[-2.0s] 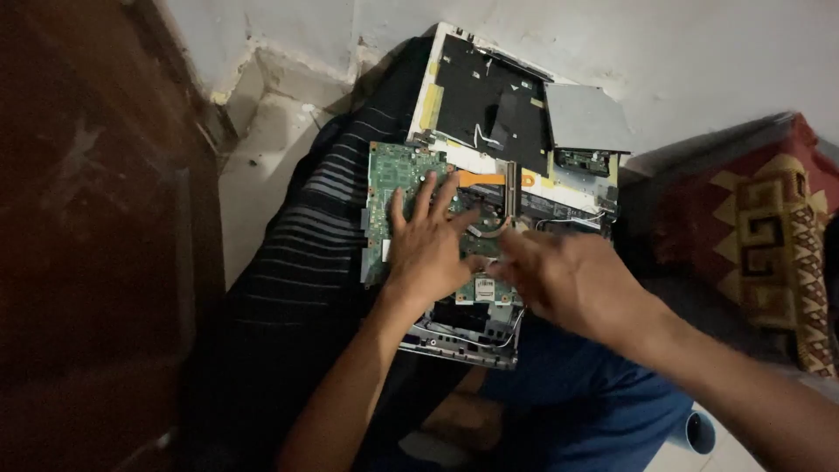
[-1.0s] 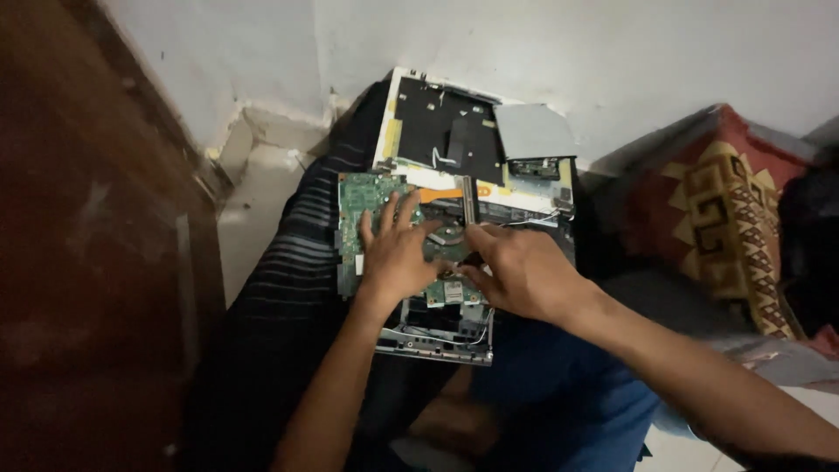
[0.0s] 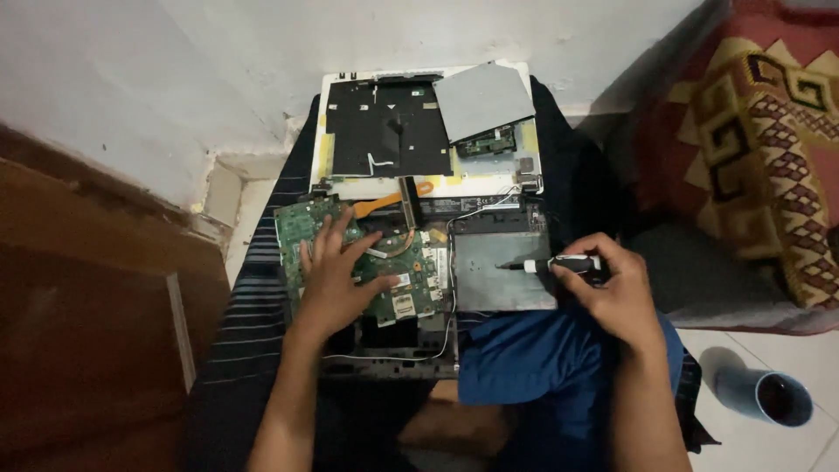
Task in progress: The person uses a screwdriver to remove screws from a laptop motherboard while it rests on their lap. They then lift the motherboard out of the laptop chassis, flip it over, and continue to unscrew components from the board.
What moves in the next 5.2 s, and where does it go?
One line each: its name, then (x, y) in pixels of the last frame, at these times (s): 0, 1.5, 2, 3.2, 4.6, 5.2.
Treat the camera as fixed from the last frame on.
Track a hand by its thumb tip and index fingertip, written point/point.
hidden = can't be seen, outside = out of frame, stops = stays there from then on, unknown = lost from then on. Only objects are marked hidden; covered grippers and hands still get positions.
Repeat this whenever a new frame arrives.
black and white screwdriver: (556, 265) (581, 295) (584, 301) (558, 319) (557, 302) (592, 282)
left hand: (404, 276)/(381, 236) (507, 313)/(515, 314) (507, 317)/(517, 316) (484, 337)/(492, 333) (473, 311)/(469, 301) (470, 267)/(469, 262)
right hand: (557, 275)/(566, 257) (588, 299)/(600, 282) (595, 308)/(605, 290) (569, 332)/(578, 312) (571, 309)/(579, 285) (595, 292)/(613, 273)

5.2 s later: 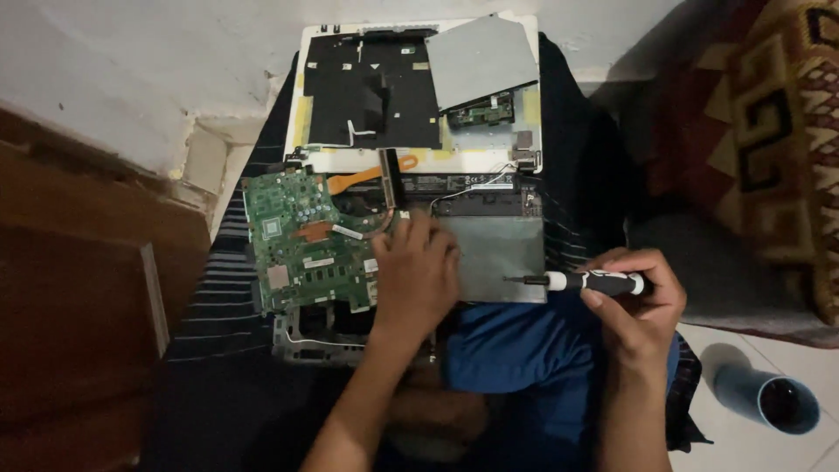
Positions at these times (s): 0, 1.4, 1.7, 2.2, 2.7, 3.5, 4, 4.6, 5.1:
black and white screwdriver: (582, 281) (589, 282) (590, 282) (584, 272) (606, 319) (399, 311) (300, 240) (264, 240) (252, 245)
left hand: (450, 254)/(450, 249) (429, 228)/(433, 235) (435, 234)/(450, 229) (461, 241)/(469, 262) (440, 262)/(449, 283) (258, 254)/(273, 235) (264, 277)/(268, 244) (262, 270)/(257, 245) (232, 260)/(237, 248)
right hand: (584, 293)/(607, 271) (597, 294)/(618, 271) (596, 295)/(618, 272) (595, 285)/(616, 266) (598, 332)/(656, 330) (404, 327)/(413, 320) (312, 251)/(301, 231) (279, 249)/(260, 239) (274, 252)/(247, 250)

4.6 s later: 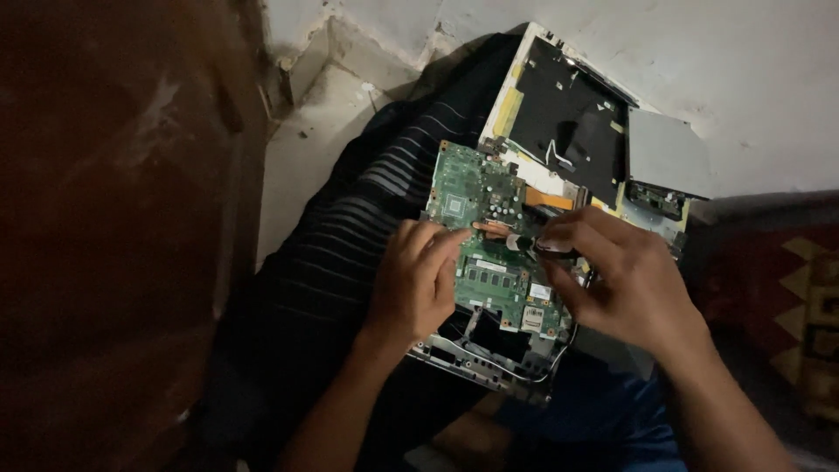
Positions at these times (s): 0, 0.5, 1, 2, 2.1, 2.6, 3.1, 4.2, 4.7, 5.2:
black and white screwdriver: (537, 245) (516, 242) (511, 234) (509, 229) (510, 232) (519, 229) (510, 232) (507, 226) (504, 225) (502, 232)
left hand: (448, 255)/(468, 230) (430, 231)/(441, 222) (432, 233)/(442, 223) (431, 229)/(441, 220) stops
right hand: (546, 262)/(547, 246) (540, 262)/(515, 247) (503, 253)/(505, 208) (507, 251)/(508, 211) (520, 250)/(501, 213) (519, 248)/(516, 205) (516, 245)/(502, 232) (506, 244)/(500, 209) (512, 236)/(511, 192) (513, 253)/(483, 193)

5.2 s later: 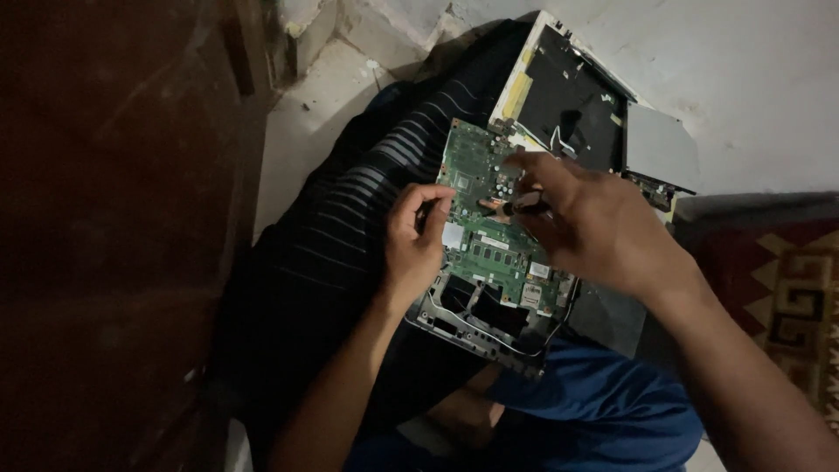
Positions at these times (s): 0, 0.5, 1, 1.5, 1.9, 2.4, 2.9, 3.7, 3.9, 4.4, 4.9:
right hand: (530, 226)/(507, 166) (510, 215)/(492, 177) (524, 209)/(511, 179) (523, 215)/(509, 178) (528, 221)/(501, 185) (518, 216)/(514, 172) (527, 221)/(506, 188) (529, 214)/(513, 189) (514, 206)/(532, 184) (518, 213)/(532, 181) (518, 211)/(525, 178)

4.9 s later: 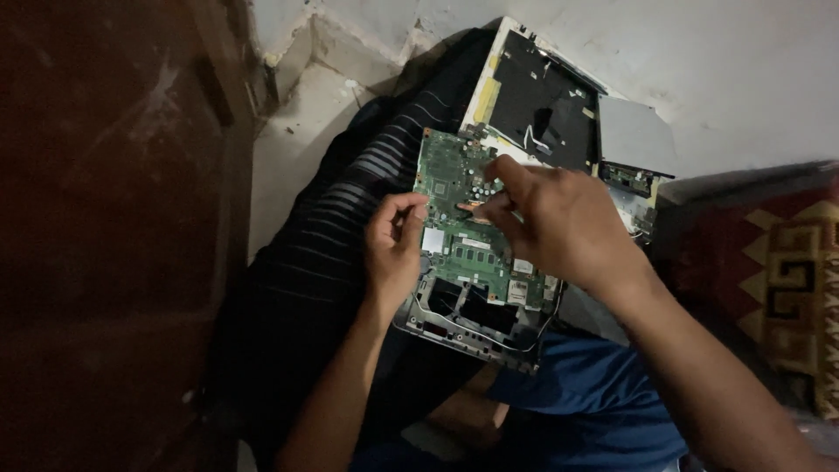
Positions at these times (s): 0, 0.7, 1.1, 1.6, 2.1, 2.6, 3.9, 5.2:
black and white screwdriver: (498, 205) (494, 208) (490, 206) (499, 226) (644, 274) (760, 362) (739, 366) (566, 208)
left hand: (418, 210)/(427, 199) (421, 209)/(427, 198) (420, 206)/(426, 197) (404, 197)/(407, 186) (561, 293)/(545, 277) (647, 330)/(635, 318) (643, 329)/(642, 318) (496, 209)/(458, 147)
right hand: (485, 213)/(488, 182) (494, 218)/(492, 208) (482, 215)/(488, 210) (490, 234)/(496, 230) (648, 281)/(670, 270) (767, 377)/(792, 376) (731, 387)/(778, 382) (574, 225)/(574, 209)

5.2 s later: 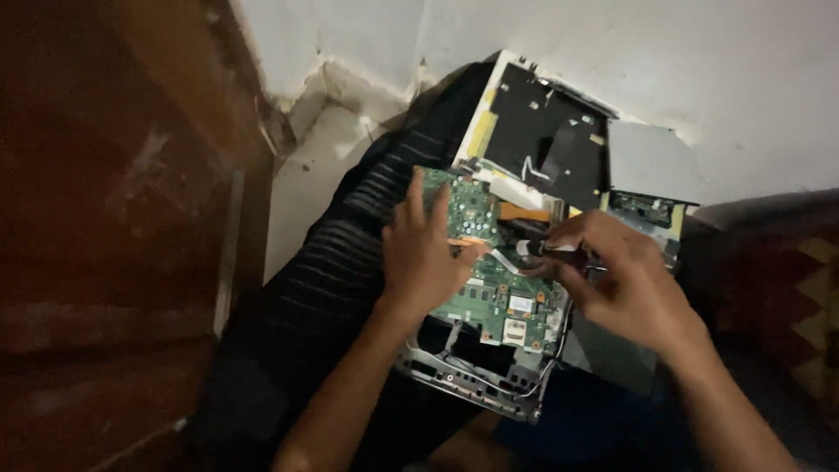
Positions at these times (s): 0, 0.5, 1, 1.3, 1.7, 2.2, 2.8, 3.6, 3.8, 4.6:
black and white screwdriver: (548, 249) (531, 243) (520, 241) (511, 232) (510, 233) (511, 232) (512, 228) (511, 236) (512, 236) (511, 229)
right hand: (558, 267)/(555, 251) (541, 261)/(536, 240) (526, 253)/(524, 236) (520, 246)/(532, 234) (508, 242)/(529, 223) (520, 258)/(511, 211) (516, 246)/(520, 203) (526, 253)/(516, 219) (522, 255)/(520, 211) (509, 233)/(521, 215)

